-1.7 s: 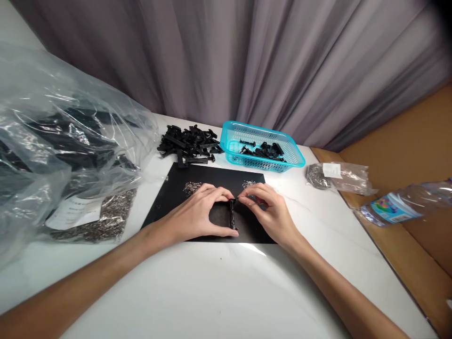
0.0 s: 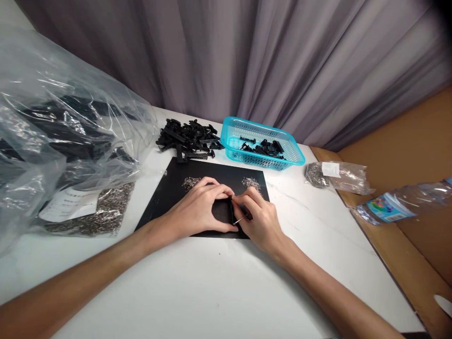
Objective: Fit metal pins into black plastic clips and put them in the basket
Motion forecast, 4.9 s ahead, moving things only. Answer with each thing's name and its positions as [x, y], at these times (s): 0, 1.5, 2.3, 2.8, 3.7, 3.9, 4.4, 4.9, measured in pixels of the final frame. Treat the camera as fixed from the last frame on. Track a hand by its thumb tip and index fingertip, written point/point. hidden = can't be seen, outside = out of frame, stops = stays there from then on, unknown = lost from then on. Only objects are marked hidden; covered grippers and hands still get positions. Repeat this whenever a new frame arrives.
black plastic clip: [232, 211] [232, 211] [229, 209] [231, 204] hidden hidden [230, 197] [234, 206]
cotton swab with wooden stick: [239, 220] [243, 191] [260, 186] [250, 199] [248, 204] [250, 200] [260, 182] [269, 185]
left hand: [235, 227]/[235, 203] [235, 231]/[234, 199] [232, 229]/[232, 195] [234, 220]/[238, 191] [238, 207]/[249, 205] [235, 206]/[246, 195] [236, 214]/[236, 181] [236, 225]/[235, 196]
right hand: [238, 201]/[232, 204] [246, 192]/[234, 197] [252, 185]/[254, 189] [245, 190]/[246, 204] [242, 200]/[239, 213] [248, 190]/[246, 207] [248, 193]/[261, 202] [269, 175]/[251, 188]

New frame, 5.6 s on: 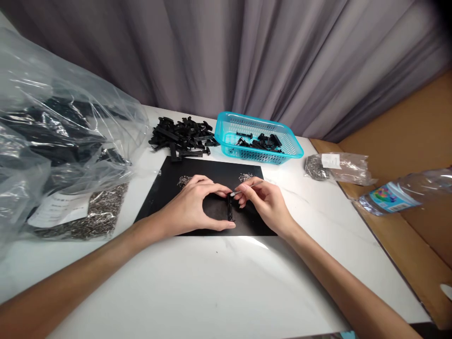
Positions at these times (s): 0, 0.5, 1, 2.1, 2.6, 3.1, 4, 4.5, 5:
black plastic clip: [230, 208] [223, 194] [261, 144] hidden hidden hidden hidden hidden hidden
black plastic clip: [174, 153] [174, 153] hidden [188, 157] [199, 172] [212, 186] [210, 194] [219, 202] [215, 196]
cotton swab with wooden stick: [244, 190] [245, 186] hidden hidden hidden hidden hidden [263, 196] hidden
left hand: [233, 227]/[230, 198] [227, 211]/[223, 182] [172, 162]/[172, 155] [197, 168]/[194, 158] [207, 167]/[210, 178] [214, 170]/[217, 189] [209, 175]/[212, 185] [229, 222]/[224, 192] [222, 210]/[223, 183]
right hand: [240, 186]/[237, 194] [237, 190]/[237, 198] [257, 144]/[260, 151] [217, 194]/[208, 195] [224, 196]/[218, 197] [228, 190]/[226, 194] [226, 193]/[225, 195] [230, 195]/[231, 195] [227, 197]/[225, 199]

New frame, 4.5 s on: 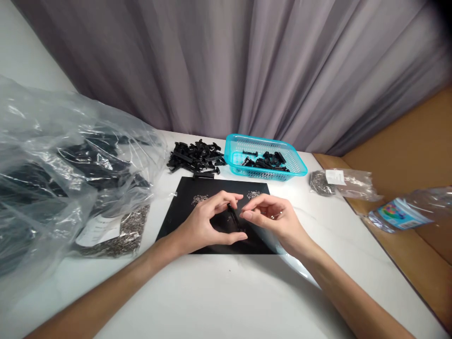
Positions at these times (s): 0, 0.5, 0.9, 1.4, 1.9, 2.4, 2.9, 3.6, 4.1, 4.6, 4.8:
black plastic clip: [234, 219] [229, 213] [231, 207] [233, 207] [235, 208] [234, 211] [235, 218] [231, 208] [229, 210] [230, 203] [231, 206]
cotton swab with wooden stick: [275, 216] hidden hidden hidden hidden hidden hidden [252, 214] [251, 217] [286, 180] [285, 185]
left hand: [244, 239]/[238, 210] [235, 227]/[236, 201] [232, 220]/[239, 188] [232, 223]/[241, 187] [233, 221]/[243, 194] [233, 223]/[243, 198] [230, 226]/[245, 206] [234, 225]/[236, 194] [232, 224]/[233, 195] [236, 219]/[232, 190] [239, 222]/[232, 192]
right hand: [244, 215]/[245, 213] [241, 215]/[238, 216] [242, 213]/[241, 211] [241, 217]/[240, 216] [238, 224]/[238, 226] [240, 227]/[237, 231] [234, 233]/[239, 232] [249, 209]/[245, 221] [244, 214]/[237, 225] [283, 188]/[274, 202] [272, 204]/[261, 204]

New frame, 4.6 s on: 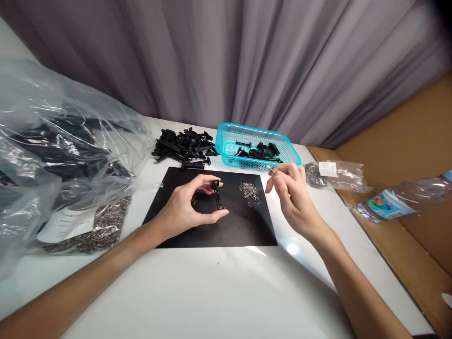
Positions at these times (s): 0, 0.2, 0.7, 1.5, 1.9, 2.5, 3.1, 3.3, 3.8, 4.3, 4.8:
black plastic clip: [217, 196] [219, 199] [224, 205] [226, 208] [227, 210] [229, 212] [231, 215] [232, 216] [233, 216] [234, 219] [234, 220]
cotton swab with wooden stick: [277, 171] [276, 177] [274, 190] [271, 208] [271, 208] [272, 206] hidden hidden hidden hidden hidden
small metal pin: hidden hidden hidden hidden hidden hidden [245, 202] [243, 204] [242, 203] [239, 205] [235, 205]
left hand: [224, 213]/[220, 183] [227, 216]/[221, 185] [230, 221]/[226, 187] [231, 224]/[229, 191] [233, 227]/[231, 194] [235, 229]/[232, 196] [235, 235]/[236, 198] [236, 236]/[236, 199] [237, 237]/[236, 200] stops
right hand: [274, 179]/[264, 194] [262, 197]/[251, 197] [249, 204]/[249, 206] [252, 203]/[246, 205] [253, 206]/[244, 203] [253, 205]/[247, 207] [249, 204]/[247, 201] [249, 205]/[247, 204] [247, 206]/[243, 205] [244, 207]/[245, 206] [239, 205]/[238, 205]

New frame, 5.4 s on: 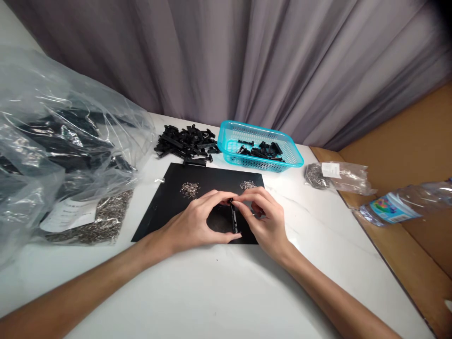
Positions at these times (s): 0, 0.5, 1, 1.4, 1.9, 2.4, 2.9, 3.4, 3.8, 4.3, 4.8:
cotton swab with wooden stick: hidden hidden hidden hidden hidden [261, 207] [257, 196] [253, 196] [252, 195] [256, 195] [249, 199]
right hand: [239, 203]/[236, 203] [241, 205]/[235, 204] [242, 204]/[237, 204] [243, 208]/[231, 205] [239, 206]/[233, 214] [262, 191]/[249, 205] [260, 190]/[250, 202] [235, 201]/[235, 199] [234, 203]/[234, 200] [257, 185]/[243, 191] [245, 199]/[244, 203]

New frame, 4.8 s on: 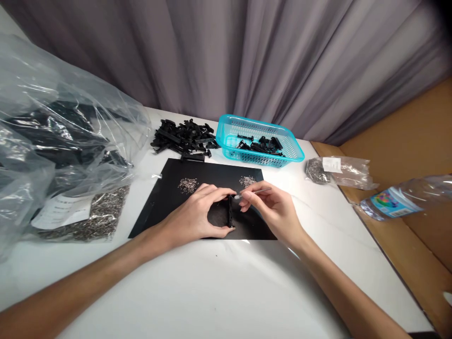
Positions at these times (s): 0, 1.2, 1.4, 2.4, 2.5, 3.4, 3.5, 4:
black plastic clip: [230, 211] [230, 212] [230, 212] [227, 205] [229, 200] hidden hidden hidden
cotton swab with wooden stick: [248, 194] [245, 195] [244, 196] [236, 215] [239, 211] [244, 215] [245, 215] [247, 217]
left hand: [231, 227]/[237, 196] [230, 229]/[234, 197] [231, 229]/[233, 196] [221, 219]/[231, 191] [224, 215]/[231, 186] [180, 164]/[190, 157] [182, 165]/[190, 159] [182, 162]/[183, 160]
right hand: [244, 194]/[243, 198] [239, 194]/[235, 197] [238, 194]/[235, 197] [225, 213]/[230, 205] [227, 210]/[229, 201] [249, 161]/[252, 161] [248, 191]/[242, 196] [252, 215]/[239, 207]

